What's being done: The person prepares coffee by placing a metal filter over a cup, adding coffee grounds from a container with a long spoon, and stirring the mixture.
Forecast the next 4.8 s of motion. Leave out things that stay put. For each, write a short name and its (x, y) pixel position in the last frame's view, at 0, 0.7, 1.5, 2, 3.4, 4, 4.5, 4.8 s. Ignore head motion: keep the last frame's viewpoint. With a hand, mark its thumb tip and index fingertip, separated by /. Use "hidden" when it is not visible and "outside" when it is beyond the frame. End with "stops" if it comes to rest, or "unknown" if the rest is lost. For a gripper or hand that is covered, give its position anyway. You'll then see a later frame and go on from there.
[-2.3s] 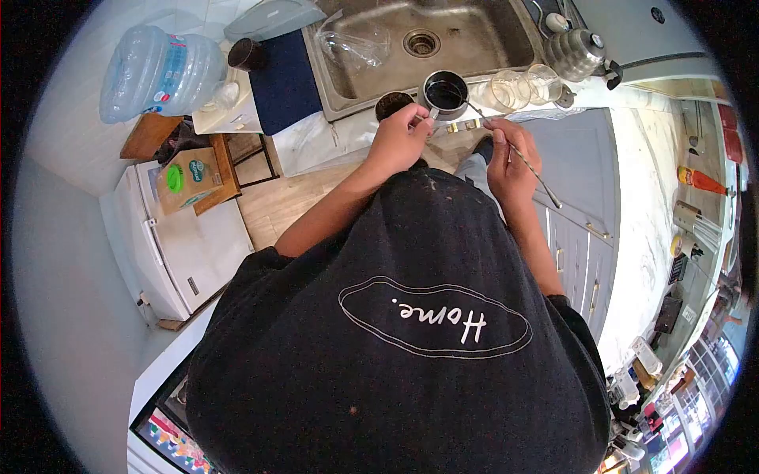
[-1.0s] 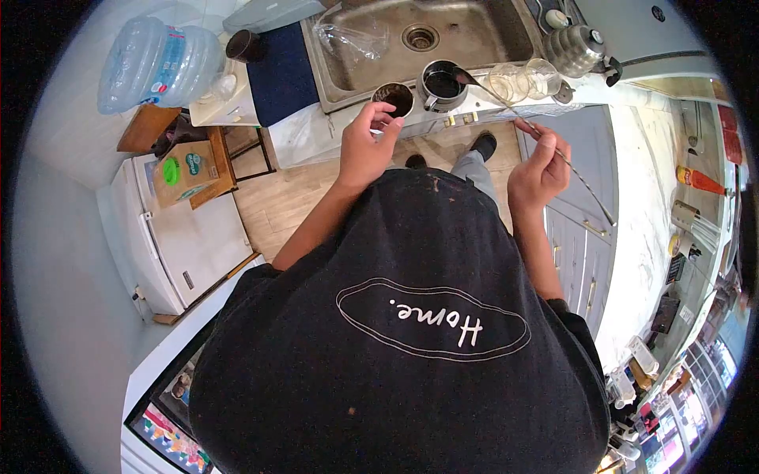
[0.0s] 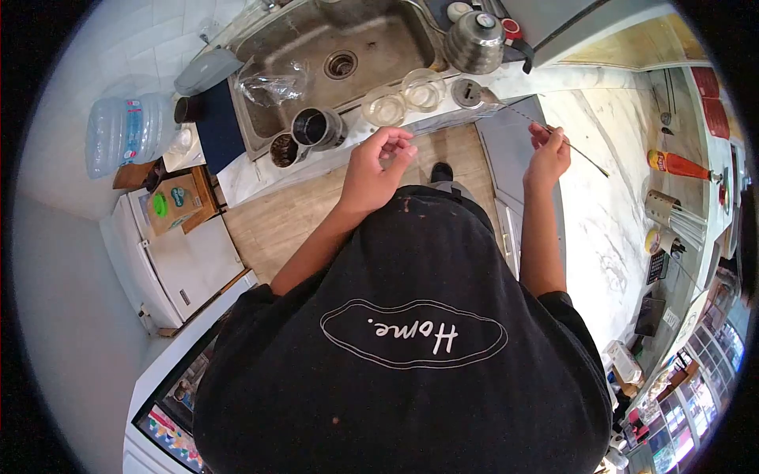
long twisted metal bar spoon: (546, 128) (528, 116) (545, 101) (466, 64) (367, 101) (360, 103) stops
round metal filter press disc: (466, 92) (466, 92) (473, 79) (359, 72) (304, 130) (301, 131) stops
left hand: (412, 150)/(409, 137) (435, 144)/(429, 134) (420, 151)/(414, 140) (349, 160)/(345, 153) (278, 174)/(278, 166) stops
right hand: (559, 131)/(546, 128) (539, 112)/(526, 113) (569, 104)/(554, 103) (492, 56)/(472, 62) (363, 92)/(360, 101) (352, 94)/(352, 104) (339, 93)/(346, 100) (343, 94)/(348, 103)

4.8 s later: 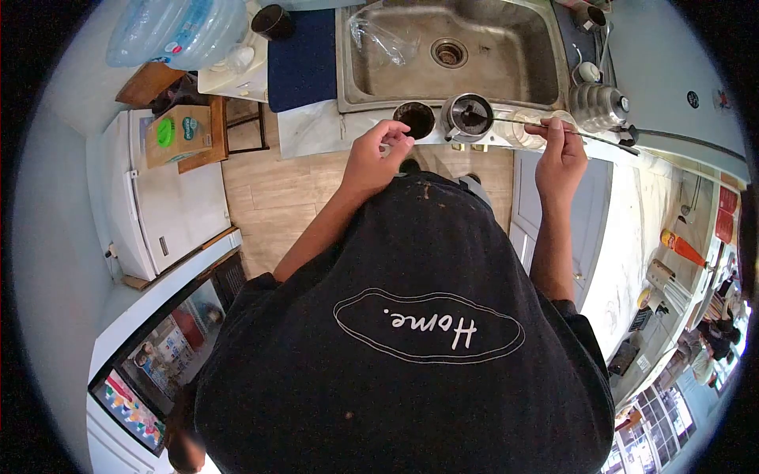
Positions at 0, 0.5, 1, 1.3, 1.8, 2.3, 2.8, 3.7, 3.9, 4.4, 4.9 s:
long twisted metal bar spoon: (556, 129) (552, 130) (550, 131) (553, 132) (563, 136) (575, 138) (583, 142) (655, 204) (652, 222) (654, 246) (651, 253)
paper cup of coffee grounds: (414, 120) (414, 120) (414, 120) (414, 120) (414, 120) (414, 120) (414, 122) (542, 134) (554, 152) (571, 170) (572, 177)
left hand: (410, 142)/(407, 131) (411, 141)/(408, 130) (412, 141)/(409, 131) (412, 142)/(408, 131) (414, 142)/(409, 130) (408, 152)/(376, 108) (428, 145)/(407, 101) (546, 154)/(539, 94) (557, 164)/(555, 118) (568, 177)/(578, 141) (570, 184)/(582, 153)
right hand: (556, 118)/(541, 122) (559, 122)/(542, 125) (557, 122)/(540, 124) (558, 122)/(539, 125) (568, 127)/(550, 129) (586, 134)/(567, 130) (599, 142)/(580, 136) (673, 214)/(655, 190) (664, 230)/(647, 201) (658, 251)/(647, 226) (651, 251)/(642, 233)

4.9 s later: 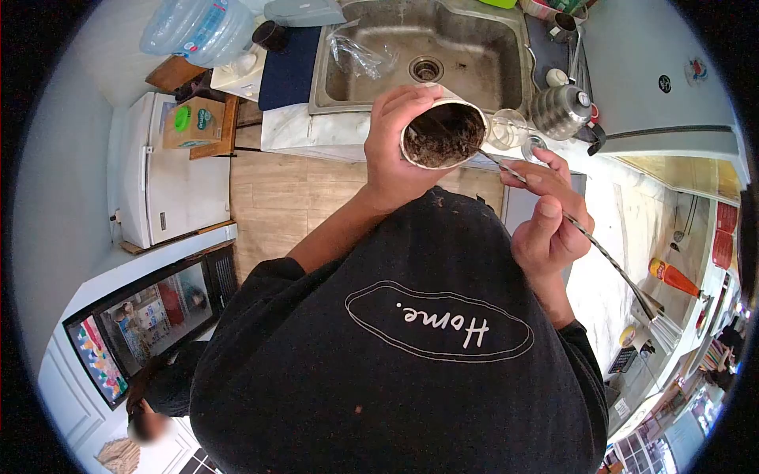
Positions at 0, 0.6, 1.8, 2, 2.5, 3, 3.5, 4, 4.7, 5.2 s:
long twisted metal bar spoon: (550, 201) (535, 194) (555, 155) (558, 149) (559, 162) (541, 166) (539, 166) (538, 148) (506, 129) (462, 139)
paper cup of coffee grounds: (442, 132) (441, 128) (443, 119) (446, 121) (450, 122) (444, 123) (440, 126) (434, 123) (311, 99) (306, 104)
left hand: (463, 151)/(430, 97) (462, 147)/(432, 91) (455, 140)/(432, 81) (456, 143)/(423, 79) (462, 146)/(427, 82) (459, 147)/(418, 85) (456, 148)/(411, 87) (447, 143)/(408, 85) (347, 113)/(289, 78) (341, 121)/(297, 79)
right hand: (545, 196)/(532, 179) (535, 188)/(517, 172) (579, 148)/(549, 145) (585, 147)/(557, 141) (574, 154)/(543, 145) (545, 155)/(519, 143) (549, 157)/(518, 152) (563, 142)/(536, 141) (527, 129)/(506, 126) (474, 137)/(463, 134)

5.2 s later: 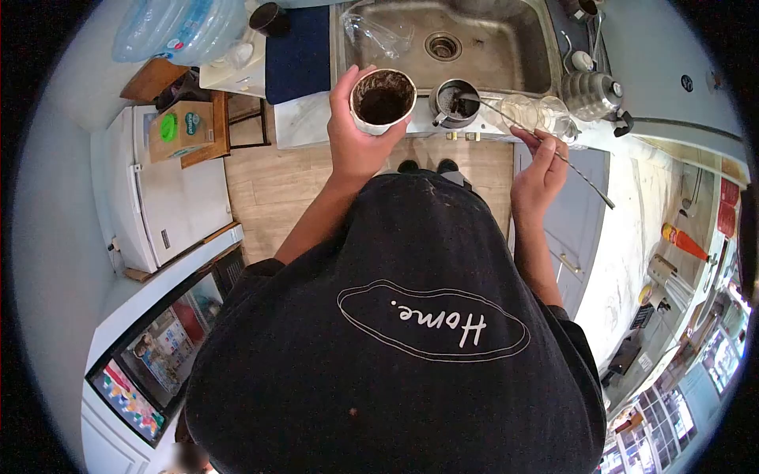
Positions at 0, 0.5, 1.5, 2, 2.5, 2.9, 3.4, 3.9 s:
long twisted metal bar spoon: (536, 139) (551, 160) (467, 173) (465, 181) (486, 165) (472, 181) (456, 190) (492, 166)
paper cup of coffee grounds: (382, 101) (384, 110) (390, 118) (393, 124) (401, 134) (398, 136) (393, 136) (400, 139)
left hand: (409, 118)/(354, 68) (406, 132)/(363, 75) (411, 145)/(356, 81) (414, 152)/(361, 86) (416, 156)/(378, 97) (414, 159)/(374, 95) (406, 159)/(369, 92) (410, 161)/(380, 96)
right hand: (549, 139)/(534, 133) (583, 177)/(562, 160) (458, 163)/(450, 154) (457, 169)/(451, 160) (484, 155)/(462, 146) (467, 170)/(456, 159) (455, 184)/(447, 173) (510, 164)/(490, 159)

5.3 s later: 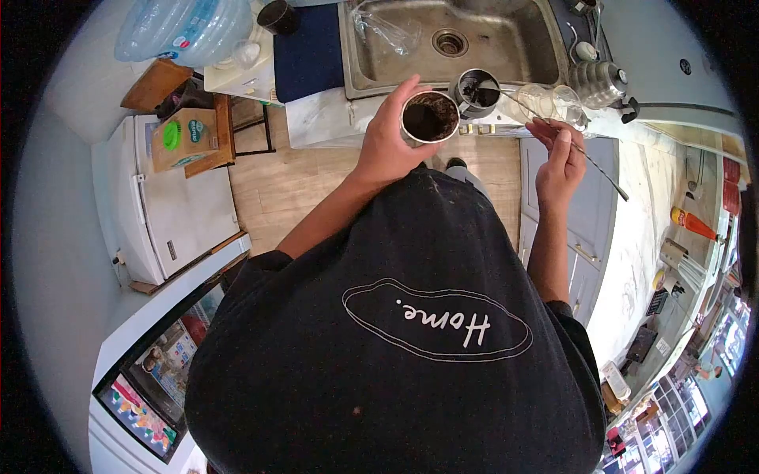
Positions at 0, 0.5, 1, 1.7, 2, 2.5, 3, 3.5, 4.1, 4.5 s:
long twisted metal bar spoon: (554, 132) (546, 132) (576, 134) (516, 165) (501, 164) (488, 171) (504, 149) (515, 150) (542, 155) (563, 158)
paper cup of coffee grounds: hidden (426, 119) (426, 116) (422, 118) (422, 119) (420, 120) (419, 120) (426, 123) (432, 118) (464, 112)
right hand: (563, 131)/(546, 121) (553, 131)/(534, 126) (596, 139)/(577, 128) (511, 155)/(498, 144) (494, 153)/(485, 147) (470, 157)/(469, 157) (490, 133)/(473, 132) (512, 136)/(494, 126) (557, 150)/(529, 143) (564, 148)/(542, 145)

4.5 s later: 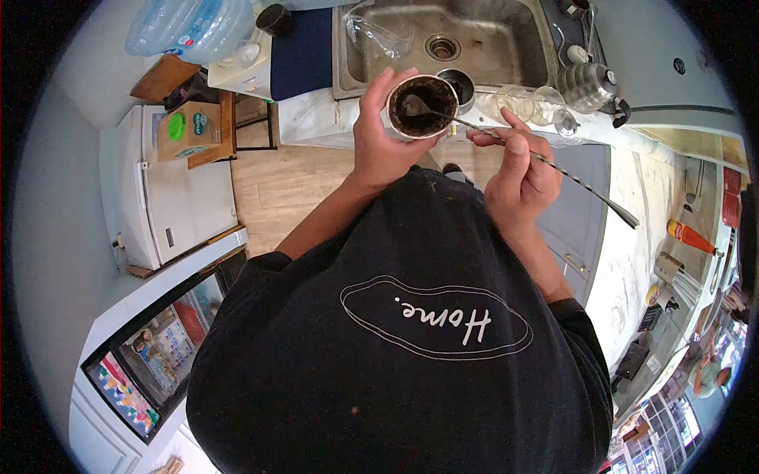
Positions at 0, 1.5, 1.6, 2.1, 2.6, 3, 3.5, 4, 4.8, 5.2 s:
long twisted metal bar spoon: (512, 145) (596, 129) (600, 129) (613, 130) (605, 124) (605, 130) (608, 128) (614, 126) (538, 95) (534, 104)
paper cup of coffee grounds: (422, 107) (506, 99) (507, 99) (511, 100) (513, 99) (514, 101) (516, 103) (482, 92) (412, 101) (408, 101)
left hand: (440, 131)/(386, 70) (516, 120)/(477, 59) (519, 122)/(479, 61) (520, 121)/(484, 63) (523, 120)/(488, 63) unknown
right hand: (512, 134)/(491, 133) (595, 119)/(575, 111) (600, 118)/(579, 111) (621, 124)/(599, 117) (607, 116)/(586, 109) (604, 118)/(589, 115) (609, 119)/(592, 112) (640, 131)/(617, 121) (539, 89)/(523, 90) (531, 99)/(516, 99)

